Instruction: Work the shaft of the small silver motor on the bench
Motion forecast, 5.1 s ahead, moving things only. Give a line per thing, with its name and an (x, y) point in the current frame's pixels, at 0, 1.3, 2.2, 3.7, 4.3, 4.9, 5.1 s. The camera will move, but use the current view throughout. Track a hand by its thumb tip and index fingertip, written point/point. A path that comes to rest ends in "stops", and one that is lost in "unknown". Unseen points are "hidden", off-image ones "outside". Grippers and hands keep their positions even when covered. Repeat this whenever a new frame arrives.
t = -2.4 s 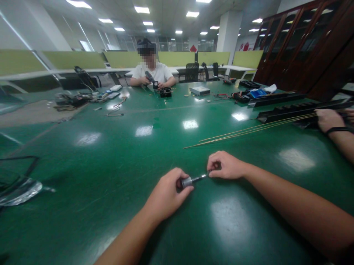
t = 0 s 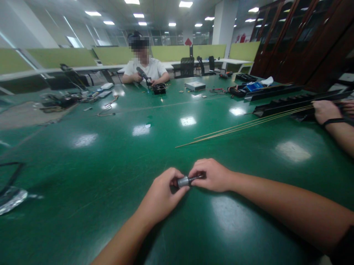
right hand: (193, 183)/(190, 181) (196, 182)/(193, 179) (201, 175)/(200, 173) (195, 185)/(191, 182) (196, 182)/(193, 179) (202, 171)/(200, 170) (203, 171)/(201, 170)

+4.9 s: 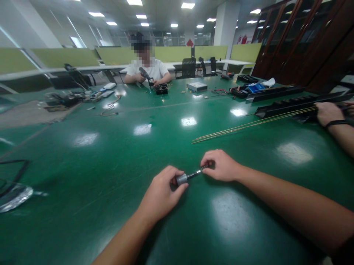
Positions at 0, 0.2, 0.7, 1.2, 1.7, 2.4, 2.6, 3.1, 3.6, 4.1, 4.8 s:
left hand: (185, 184)/(185, 178) (185, 184)/(185, 178) (185, 185)/(185, 178) (191, 182)/(192, 180) (191, 184)/(192, 180) (190, 185)/(192, 181) (191, 185)/(191, 181) (188, 183)/(189, 179) (186, 182)/(186, 178) (186, 182)/(187, 178) (191, 182)/(193, 179)
right hand: (204, 170)/(203, 169) (205, 171)/(204, 169) (201, 174)/(200, 172) (195, 184)/(194, 180) (195, 185)/(193, 180) (197, 184)/(195, 181) (198, 183)/(195, 180) (199, 178)/(197, 177) (201, 175)/(199, 174) (207, 168)/(204, 167) (195, 183)/(194, 180)

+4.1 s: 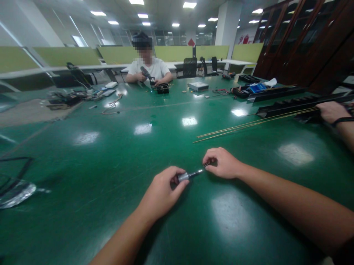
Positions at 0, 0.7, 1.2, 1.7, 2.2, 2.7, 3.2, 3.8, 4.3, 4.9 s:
right hand: (207, 167)/(205, 166) (196, 182)/(195, 179) (198, 181)/(195, 178) (199, 180)/(195, 178) (199, 181)/(198, 177) (201, 180)/(200, 178) (202, 180)/(199, 178) (201, 179)/(201, 177) (207, 175)/(207, 172) (202, 179)/(200, 173)

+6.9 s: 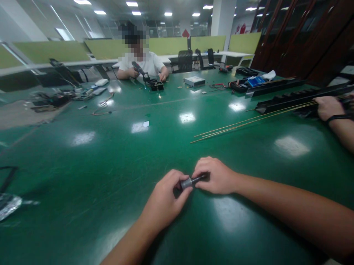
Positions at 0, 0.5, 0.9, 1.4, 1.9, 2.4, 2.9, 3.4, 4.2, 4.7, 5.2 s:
right hand: (196, 186)/(193, 182) (195, 183)/(193, 180) (196, 183)/(194, 181) (195, 183)/(194, 180) (195, 184)/(193, 180) (195, 184)/(193, 180) (195, 183)/(193, 180) (196, 184)/(194, 180) (208, 180)/(207, 177) (211, 178)/(210, 175) (195, 185)/(194, 180)

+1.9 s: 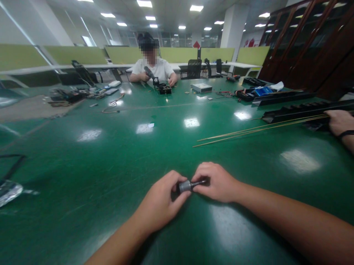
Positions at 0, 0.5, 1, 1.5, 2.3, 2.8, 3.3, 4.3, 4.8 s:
right hand: (195, 190)/(193, 185) (195, 189)/(193, 185) (195, 189)/(194, 185) (196, 190)/(194, 185) (209, 186)/(208, 183) (213, 185)/(211, 182) (195, 190)/(194, 185) (205, 190)/(204, 187) (210, 185)/(208, 183)

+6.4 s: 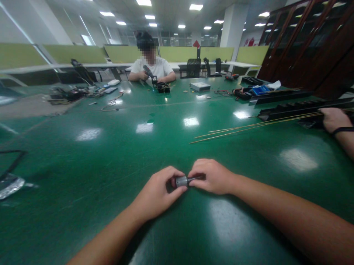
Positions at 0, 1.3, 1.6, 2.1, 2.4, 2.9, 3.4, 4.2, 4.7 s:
right hand: (191, 185)/(189, 182) (194, 186)/(194, 182) (204, 182)/(204, 180) (209, 181)/(209, 177) (191, 185)/(192, 182) (193, 187)/(191, 181) (191, 184)/(189, 182) (201, 181)/(200, 179) (208, 177)/(208, 174)

